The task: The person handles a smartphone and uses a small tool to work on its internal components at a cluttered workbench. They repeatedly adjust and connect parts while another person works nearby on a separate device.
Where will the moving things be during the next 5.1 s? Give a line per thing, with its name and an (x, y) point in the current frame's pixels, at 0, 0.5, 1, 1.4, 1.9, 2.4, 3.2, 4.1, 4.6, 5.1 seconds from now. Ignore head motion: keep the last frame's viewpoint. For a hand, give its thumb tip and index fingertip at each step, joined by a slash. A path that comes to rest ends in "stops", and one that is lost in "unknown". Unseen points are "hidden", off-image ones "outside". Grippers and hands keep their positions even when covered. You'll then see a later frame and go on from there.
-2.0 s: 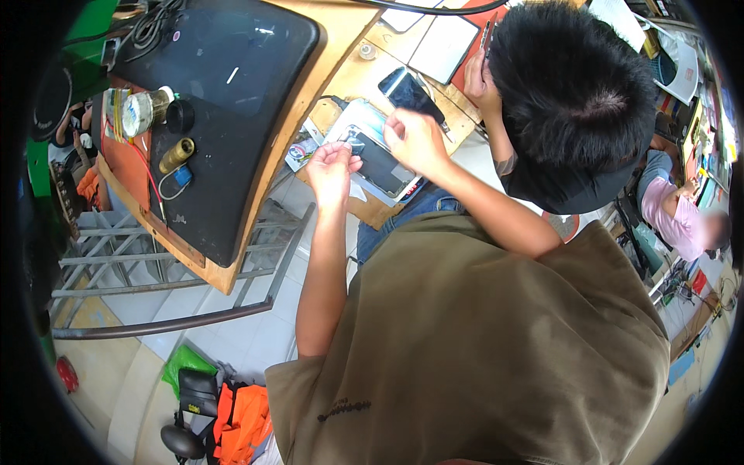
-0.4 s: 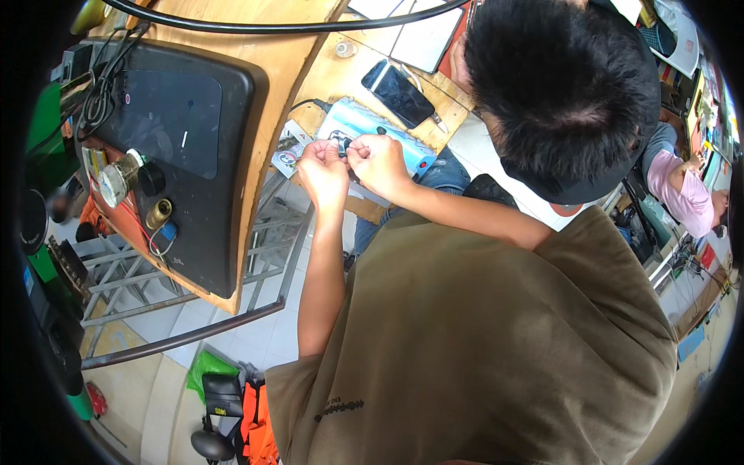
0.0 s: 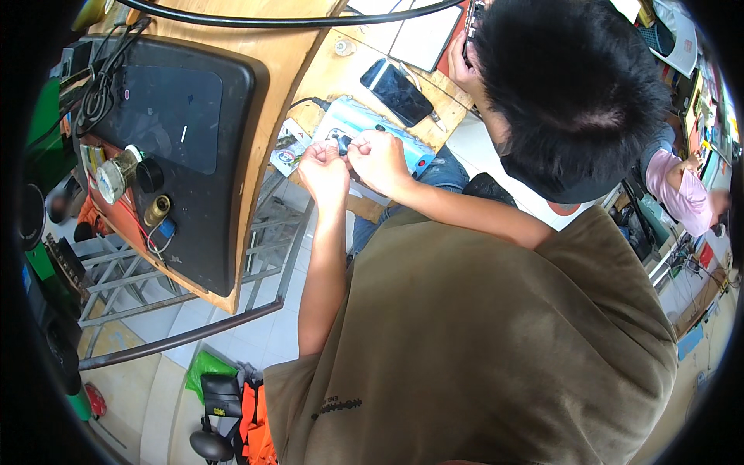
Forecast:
thin cutting wire: (344, 151) (347, 149) (347, 146) (346, 146) (342, 143) (343, 144) (348, 144) (343, 139) (350, 144) (364, 149)
left hand: (332, 142)/(333, 146) (334, 143)/(333, 147) (339, 140)/(337, 144) (336, 140)/(334, 144) (333, 138)/(330, 142) (335, 142)/(331, 145) (340, 140)/(336, 143) (336, 136)/(333, 138) (342, 141)/(339, 142) (357, 148)/(353, 148)
right hand: (351, 149)/(354, 153) (350, 146)/(356, 151) (351, 145)/(357, 148) (349, 142)/(356, 146) (349, 142)/(355, 145) (350, 141)/(357, 145) (353, 139)/(360, 143) (352, 139)/(357, 143) (358, 144)/(361, 147) (372, 154)/(375, 158)

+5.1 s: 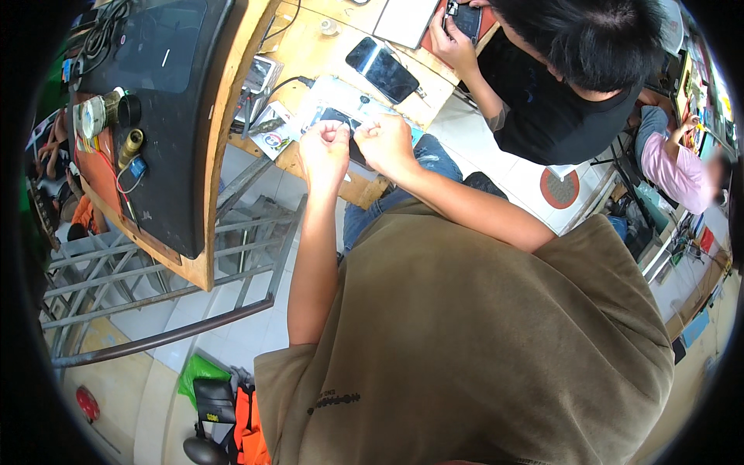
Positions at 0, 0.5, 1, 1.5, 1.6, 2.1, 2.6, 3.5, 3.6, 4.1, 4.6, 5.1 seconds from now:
thin cutting wire: (351, 129) (365, 137) (375, 142) (371, 140) (369, 139) (355, 129) (339, 122) (372, 144) (374, 145) stops
left hand: (344, 127)/(340, 128) (359, 133)/(356, 134) (369, 138)/(365, 138) (363, 135)/(359, 138) (360, 134)/(356, 137) (346, 125)/(343, 128) (332, 119)/(331, 121) (370, 148)/(363, 146) (372, 150)/(367, 148) stops
right hand: (359, 133)/(363, 138) (373, 137)/(377, 146) (381, 145)/(383, 150) (378, 145)/(381, 151) (377, 143)/(382, 151) (366, 132)/(366, 137) (349, 122)/(352, 125) (382, 141)/(379, 136) stops

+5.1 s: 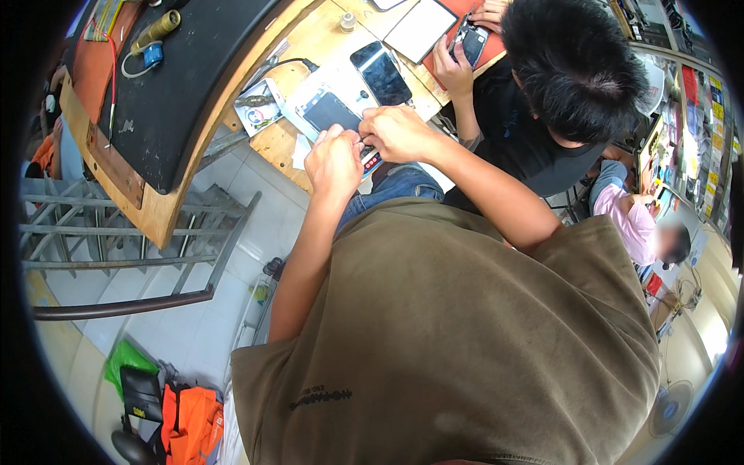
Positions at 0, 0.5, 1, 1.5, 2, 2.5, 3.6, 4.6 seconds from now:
thin cutting wire: (362, 139) (361, 139) (349, 143) (348, 147) (346, 147) (347, 148) (338, 148) (335, 140)
left hand: (356, 146)/(354, 144) (357, 146)/(354, 145) (346, 145)/(342, 141) (344, 153)/(341, 151) (348, 154)/(342, 153) (344, 154)/(339, 150) (325, 138)/(321, 145) (326, 135)/(323, 140)
right hand: (369, 142)/(368, 137) (372, 144)/(370, 140) (361, 142)/(361, 138) (363, 150)/(359, 147) (359, 147)/(355, 143) (359, 145)/(357, 142) (356, 153)/(357, 150) (347, 146)/(349, 145)

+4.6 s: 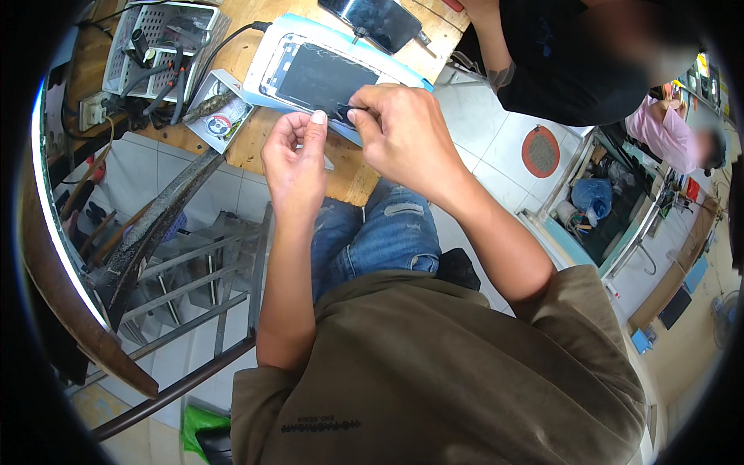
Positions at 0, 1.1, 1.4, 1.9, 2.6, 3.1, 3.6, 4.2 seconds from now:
thin cutting wire: (337, 115) (331, 121) (326, 120) (323, 116) (302, 112) (311, 96) (292, 91) (286, 88)
left hand: (322, 112)/(320, 121) (310, 122)/(318, 128) (314, 122)/(322, 128) (312, 122)/(320, 126) (289, 123)/(295, 127) (303, 98)/(301, 89) (281, 95)/(279, 86) (278, 92)/(274, 84)
right hand: (359, 117)/(360, 115) (356, 117)/(356, 113) (344, 113)/(342, 110) (343, 109)/(338, 104) (326, 101)/(328, 95) (328, 97)/(326, 93) (309, 94)/(304, 87) (305, 90)/(298, 85)

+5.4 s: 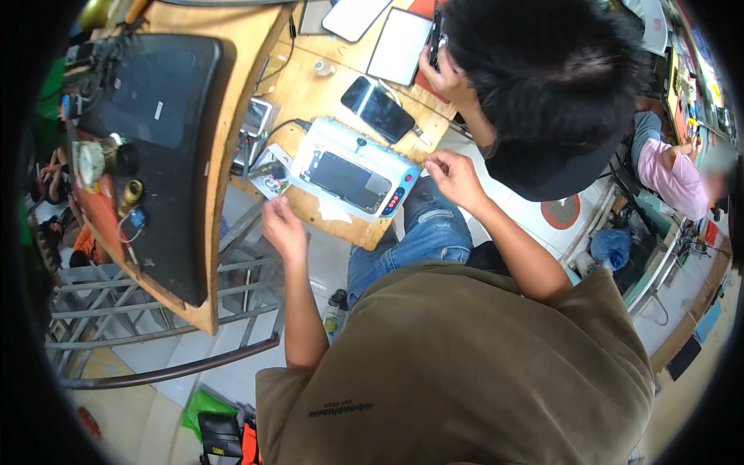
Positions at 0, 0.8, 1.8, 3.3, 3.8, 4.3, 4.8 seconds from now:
left hand: (284, 198)/(282, 202) (312, 247)/(313, 249) (320, 255)/(321, 255) (320, 257)/(321, 255) (331, 285)/(332, 284) (246, 188)/(211, 177) (243, 178)/(240, 164)
right hand: (427, 164)/(426, 158) (357, 149)/(363, 145) (356, 138)/(364, 133) (332, 130)/(340, 122) (224, 144)/(224, 137) (236, 178)/(228, 158) (248, 165)/(254, 163)

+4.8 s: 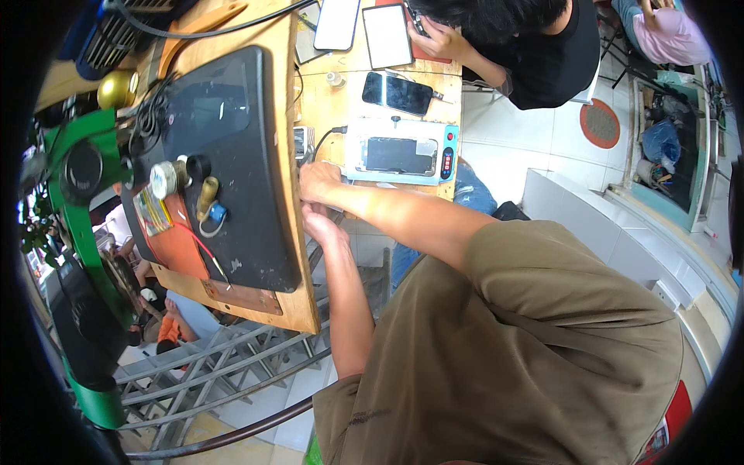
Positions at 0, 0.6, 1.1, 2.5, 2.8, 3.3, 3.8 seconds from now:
grey-handled cutting pliers: hidden (392, 181) (452, 160) (429, 159) (428, 161) (429, 165) (422, 161)
left hand: (304, 203)/(297, 194) (388, 209)/(381, 180) (399, 135)/(398, 132) (393, 140)/(400, 135) (394, 141)/(400, 134) (399, 138)/(400, 135) (399, 137)/(401, 135)
right hand: (305, 190)/(310, 187) (391, 209)/(396, 188) (456, 151)/(443, 171) (430, 147)/(421, 167) (425, 151)/(420, 169) (427, 156)/(422, 170) (421, 148)/(417, 166)

